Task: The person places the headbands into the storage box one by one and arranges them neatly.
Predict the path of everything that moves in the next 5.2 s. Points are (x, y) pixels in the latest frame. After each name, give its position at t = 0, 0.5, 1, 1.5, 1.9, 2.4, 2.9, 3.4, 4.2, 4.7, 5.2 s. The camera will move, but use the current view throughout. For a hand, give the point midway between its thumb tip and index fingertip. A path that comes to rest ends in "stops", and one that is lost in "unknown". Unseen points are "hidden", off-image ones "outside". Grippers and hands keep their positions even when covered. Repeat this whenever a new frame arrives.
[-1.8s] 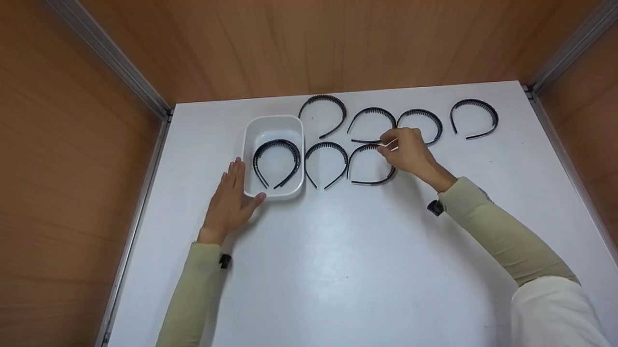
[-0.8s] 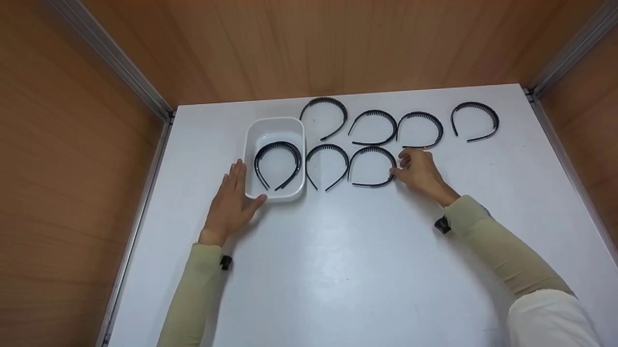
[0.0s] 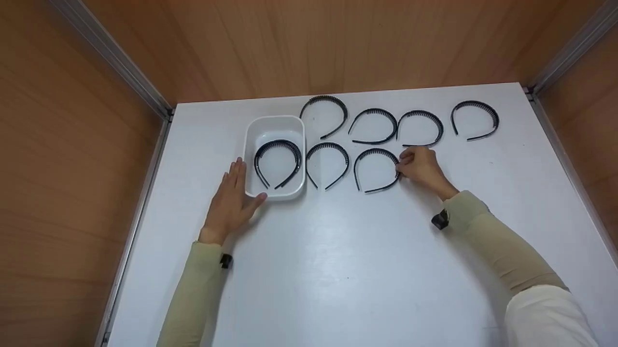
black toothed headband: (377, 170) (378, 171) (379, 170) (381, 159) (379, 156) (370, 150) (360, 148) (351, 144) (333, 141) (321, 143) (308, 145)
right hand: (394, 164) (394, 164) (395, 161) (399, 150) (396, 145) (387, 140) (377, 138) (368, 133) (350, 128) (337, 128) (324, 130)

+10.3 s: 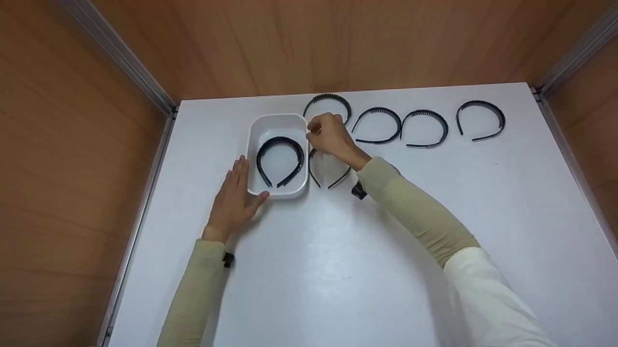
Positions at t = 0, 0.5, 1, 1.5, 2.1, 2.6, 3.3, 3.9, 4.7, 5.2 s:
right hand: (304, 132) (314, 133) (325, 138) (334, 141) (339, 144) (342, 147) stops

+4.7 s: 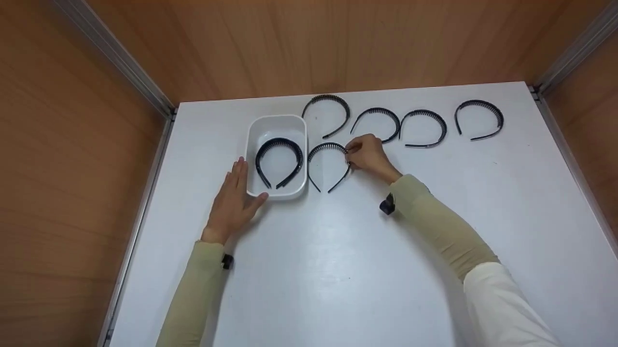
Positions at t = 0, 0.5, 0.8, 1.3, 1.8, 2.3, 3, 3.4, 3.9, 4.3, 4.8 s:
black toothed headband: (329, 167) (330, 164) (331, 162) (332, 157) (332, 153) (326, 152) (314, 150) (305, 148) (295, 148) (289, 148) (283, 146)
right hand: (343, 155) (343, 152) (344, 149) (346, 144) (347, 141) (341, 139) (328, 136) (320, 134) (310, 134) (304, 134) (298, 130)

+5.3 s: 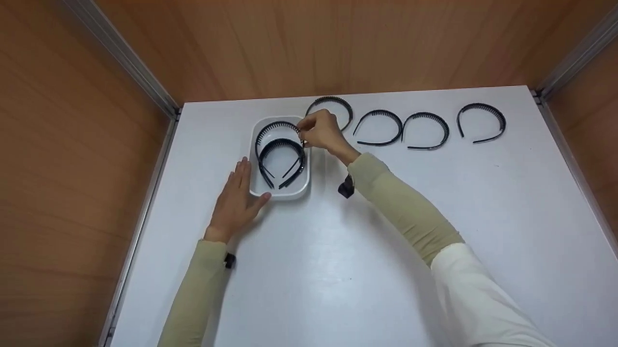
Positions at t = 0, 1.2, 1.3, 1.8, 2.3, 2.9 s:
black toothed headband: (279, 148) (279, 156) stops
right hand: (294, 132) (291, 141) (291, 141) (293, 145) (296, 145) (293, 138)

